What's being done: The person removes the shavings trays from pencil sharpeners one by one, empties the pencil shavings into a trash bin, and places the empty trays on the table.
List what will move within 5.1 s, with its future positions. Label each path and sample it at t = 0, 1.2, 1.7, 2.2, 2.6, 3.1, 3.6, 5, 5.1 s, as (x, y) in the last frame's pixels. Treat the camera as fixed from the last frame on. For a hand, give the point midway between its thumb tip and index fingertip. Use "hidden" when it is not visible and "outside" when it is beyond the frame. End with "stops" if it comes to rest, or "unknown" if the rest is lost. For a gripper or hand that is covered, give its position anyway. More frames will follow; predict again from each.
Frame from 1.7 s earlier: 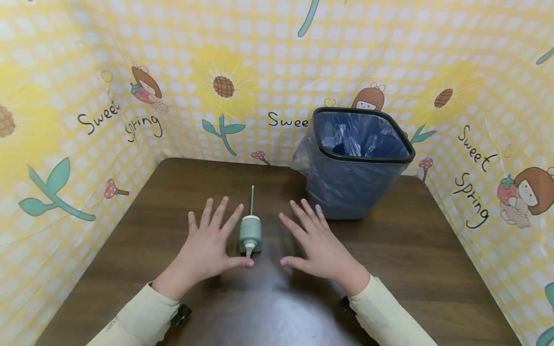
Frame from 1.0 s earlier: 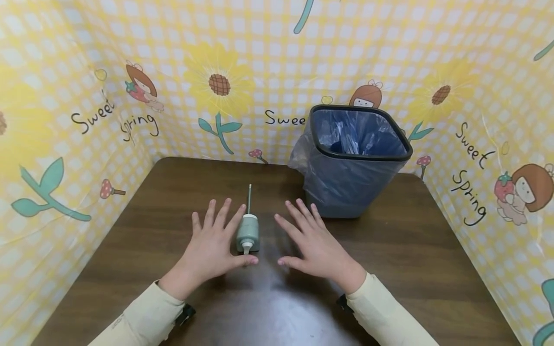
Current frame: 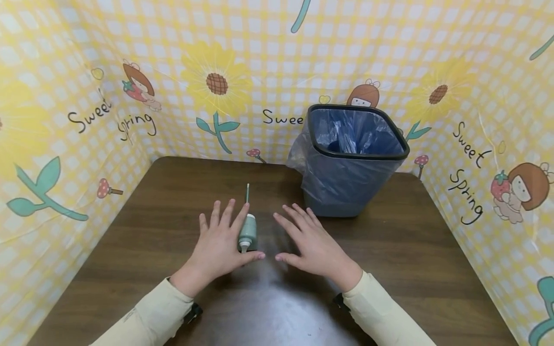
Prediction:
green pencil sharpener with pencil: (248, 233) (248, 233) (248, 233) (248, 233) (250, 227) (250, 227) (249, 226) (237, 222) (237, 223)
left hand: (247, 228) (246, 222) (246, 221) (243, 218) (244, 227) (244, 227) (241, 226) (230, 218) (230, 218)

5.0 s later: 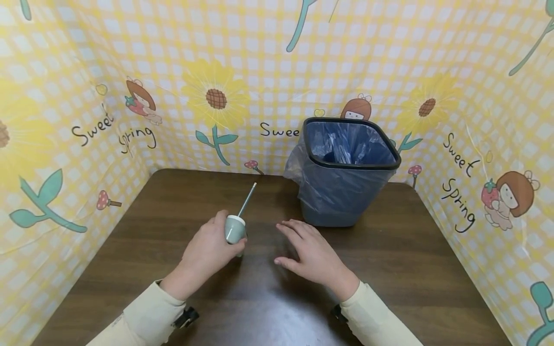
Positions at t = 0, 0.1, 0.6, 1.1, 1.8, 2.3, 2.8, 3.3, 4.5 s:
green pencil sharpener with pencil: (235, 230) (235, 230) (235, 229) (237, 231) (237, 231) (239, 235) (241, 235) (246, 237) (255, 236)
left hand: (228, 227) (228, 227) (228, 227) (232, 230) (232, 230) (236, 232) (239, 233) (244, 234) (252, 233)

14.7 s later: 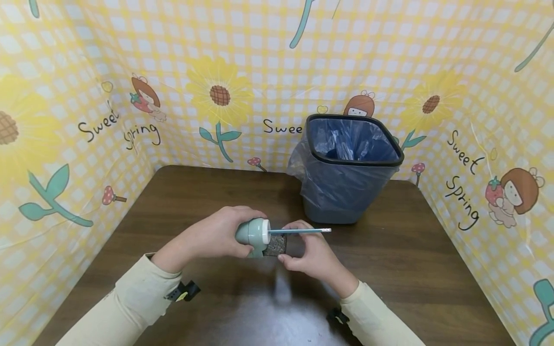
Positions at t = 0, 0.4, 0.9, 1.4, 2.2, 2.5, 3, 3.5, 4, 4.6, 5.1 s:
green pencil sharpener with pencil: (253, 235) (251, 234) (249, 231) (246, 229) (246, 227) (245, 226) (243, 226) (242, 230) (240, 234) stops
left hand: (252, 233) (250, 232) (247, 230) (245, 228) (242, 225) (241, 224) (239, 225) (237, 227) (235, 230) (234, 232) (232, 235)

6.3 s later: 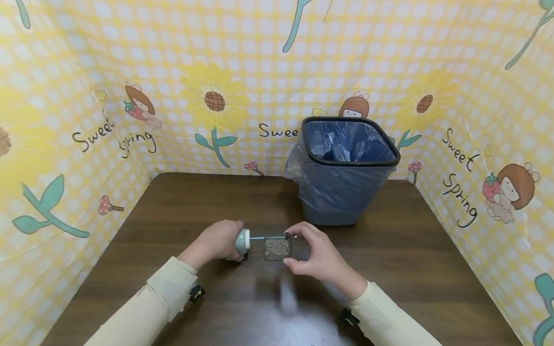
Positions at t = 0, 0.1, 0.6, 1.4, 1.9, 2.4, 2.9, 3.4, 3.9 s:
clear shavings tray: (277, 248) (277, 248) (277, 247) (281, 237) (283, 233) (287, 229) (291, 224) (295, 219) (298, 215)
right hand: (277, 247) (277, 246) (277, 245) (280, 236) (283, 232) (287, 228) (290, 223) (295, 219) (298, 216)

